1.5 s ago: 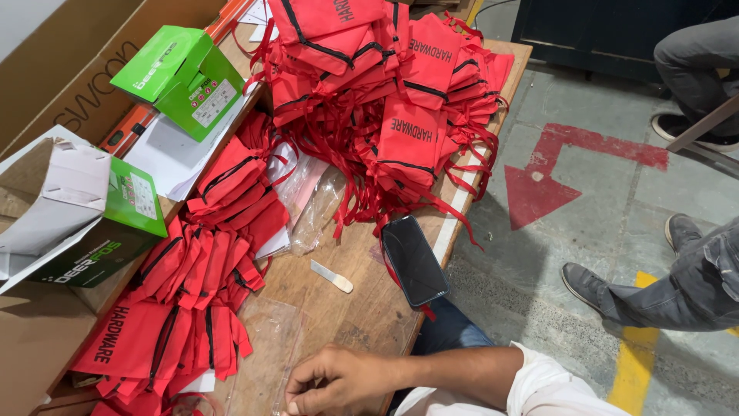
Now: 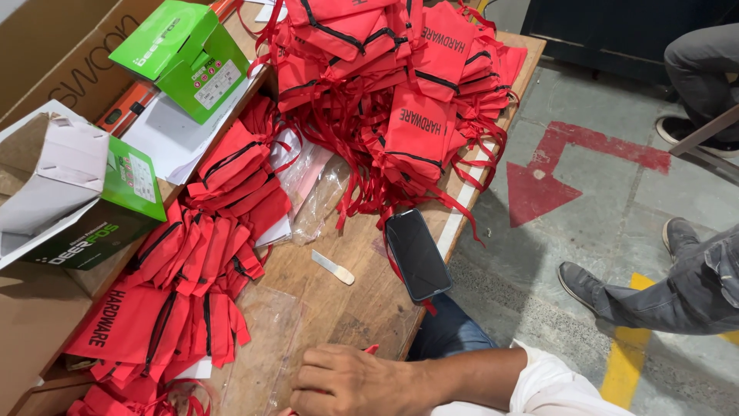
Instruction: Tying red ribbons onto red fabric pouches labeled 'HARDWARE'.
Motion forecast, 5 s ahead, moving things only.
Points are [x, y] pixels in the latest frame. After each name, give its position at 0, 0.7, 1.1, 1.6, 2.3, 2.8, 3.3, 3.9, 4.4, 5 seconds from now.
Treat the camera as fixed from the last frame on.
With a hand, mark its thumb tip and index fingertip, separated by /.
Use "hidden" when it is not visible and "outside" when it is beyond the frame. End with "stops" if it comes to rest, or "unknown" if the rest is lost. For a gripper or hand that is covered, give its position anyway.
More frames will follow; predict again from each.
red HARDWARE pouch: hidden outside [289, 394] outside [235, 283] [255, 304] stops
small blade with taped handle: [333, 267] [333, 267] [333, 267] [333, 267] [329, 271] [327, 274] [356, 308] [363, 407] [355, 366] [355, 347]
red satin ribbon: hidden hidden [355, 336] [349, 370] [336, 359] [347, 383] [320, 387] [331, 370] [342, 355] [334, 396]
right hand: outside/[311, 401] [318, 413]/[321, 406] [350, 327]/[351, 329] [346, 357]/[316, 365] [323, 272]/[299, 264] [358, 268]/[364, 259] [389, 302]/[392, 292] [387, 387]/[367, 388] [377, 347]/[371, 345] [369, 324]/[359, 317]

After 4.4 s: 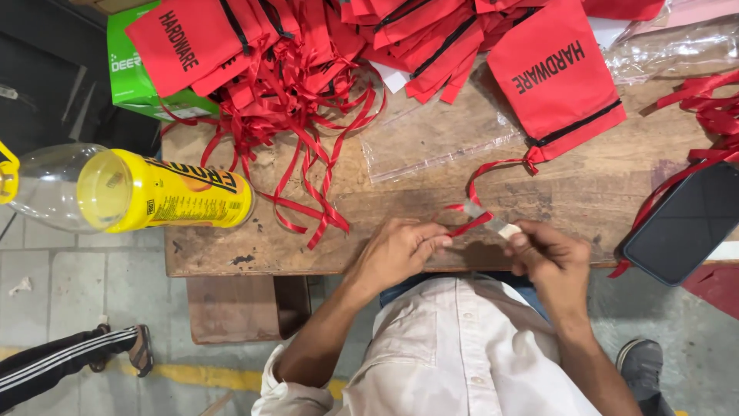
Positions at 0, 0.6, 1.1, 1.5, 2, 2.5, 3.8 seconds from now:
red HARDWARE pouch: [555, 81] [555, 81] [507, 77] [353, 60] [204, 43] stops
red HARDWARE pouch: outside outside outside outside outside outside [443, 126]
small blade with taped handle: [493, 222] [519, 216] [526, 216] stops
red satin ribbon: [476, 191] [443, 206] [482, 156] [357, 99] [203, 30] stops
red satin ribbon: hidden [331, 266] [337, 290] [351, 290] [350, 287] [353, 283] [477, 246]
left hand: [445, 241]/[444, 234] [301, 228]/[246, 208] [303, 246]/[261, 234] [335, 224]/[313, 206] [341, 221]/[322, 202] [345, 215]/[334, 200] [460, 225]/[456, 194]
right hand: [519, 235]/[515, 226] [546, 219]/[548, 204] [576, 149]/[575, 123] unknown

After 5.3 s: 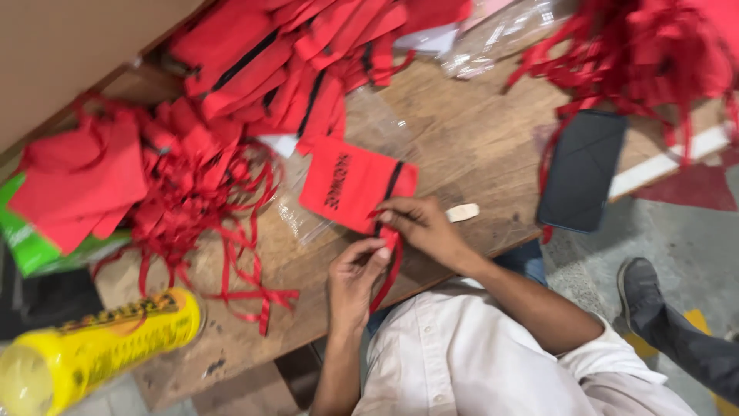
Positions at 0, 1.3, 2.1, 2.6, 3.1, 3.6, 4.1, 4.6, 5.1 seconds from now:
red satin ribbon: [390, 268] [399, 267] [399, 271] [393, 270] [409, 305] [415, 306] [417, 291] [414, 281] [411, 280]
left hand: [383, 253]/[382, 243] [390, 254]/[393, 241] [395, 265]/[392, 244] [386, 250]/[390, 240] [385, 248]/[388, 234] [391, 247]/[393, 236] [386, 243]/[392, 234] [384, 242]/[390, 231] [382, 237]/[392, 232]
right hand: [383, 217]/[377, 211] [400, 209]/[391, 212] [400, 211]/[391, 213] [399, 211]/[392, 211] [440, 257]/[428, 247] [432, 245]/[434, 261] [422, 248]/[420, 239] [419, 243]/[422, 236] [413, 240]/[418, 234]

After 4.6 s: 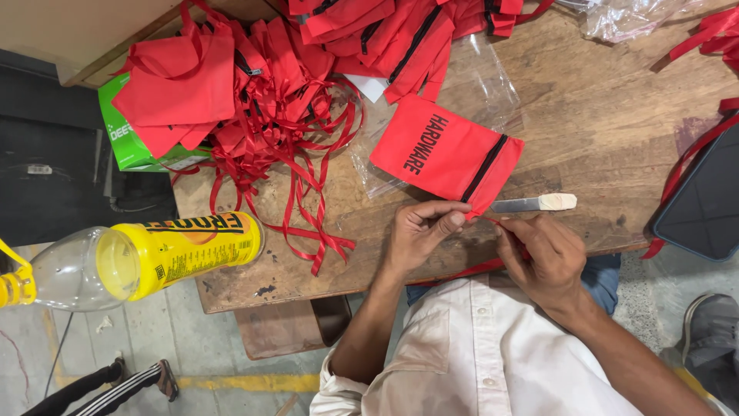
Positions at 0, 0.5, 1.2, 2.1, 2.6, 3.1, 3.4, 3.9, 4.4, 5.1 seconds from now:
right hand: [500, 228]/[508, 221] [494, 223]/[503, 219] [492, 224]/[501, 221] [496, 223]/[504, 219] [497, 224]/[505, 220] [495, 222]/[503, 220] [495, 222]/[500, 215] [489, 223]/[495, 218] [492, 221]/[496, 214] [533, 222]/[530, 205]

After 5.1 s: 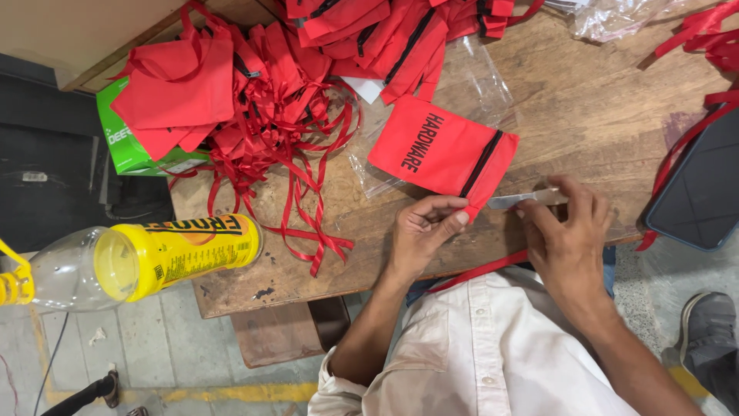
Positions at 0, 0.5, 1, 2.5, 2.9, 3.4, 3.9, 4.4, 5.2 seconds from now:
red HARDWARE pouch: [443, 151] [435, 151] [417, 162] [420, 166] [426, 165] [424, 162] [422, 164] [423, 160] [427, 160]
small blade with taped handle: [529, 199] [488, 205] [509, 202] [504, 248] [503, 246] [501, 239] [499, 232] [497, 226] [522, 214]
red satin ribbon: [485, 269] [484, 259] [427, 257] [465, 243] [459, 240] [461, 240] [459, 245] [463, 242] [460, 234]
left hand: [462, 218]/[463, 203] [455, 222]/[456, 205] [462, 295]/[449, 206] [447, 240]/[446, 218] [444, 240]/[452, 218] [443, 239]/[453, 220] [444, 238]/[455, 219] [449, 233]/[457, 209] [442, 228]/[458, 212]
right hand: [526, 218]/[522, 201] [506, 203]/[503, 192] [426, 262]/[418, 248] [535, 256]/[534, 248] [531, 250]/[530, 244] [525, 237]/[524, 234] [522, 231]/[518, 225] [516, 239]/[513, 222] [550, 222]/[551, 206]

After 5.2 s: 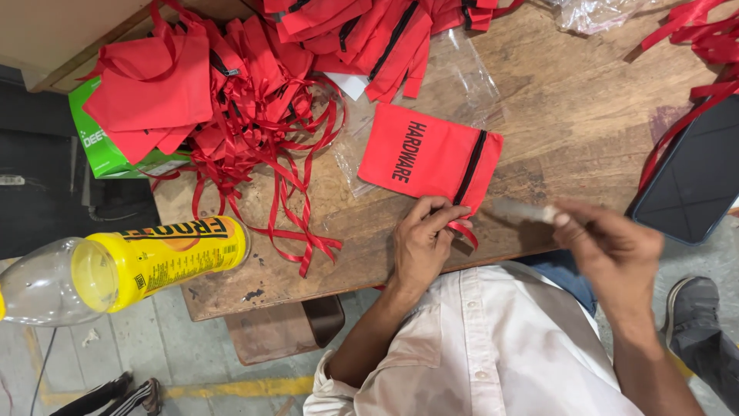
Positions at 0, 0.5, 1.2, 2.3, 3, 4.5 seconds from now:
red HARDWARE pouch: [431, 156] [426, 152] [427, 155] [430, 153] [438, 167] [445, 161]
small blade with taped handle: [529, 211] [537, 170] stops
red satin ribbon: [464, 231] [458, 224] [454, 227] [452, 229] [442, 231] [477, 221]
left hand: [446, 226]/[463, 210] [451, 219]/[459, 203] [450, 220]/[458, 205] [446, 223]/[455, 202] [440, 238]/[438, 205] [491, 212]/[484, 181]
right hand: [558, 219]/[558, 203] [485, 245]/[494, 212] [479, 235]/[470, 215] [469, 230]/[463, 214] [513, 218]/[508, 212] [513, 216]/[518, 205]

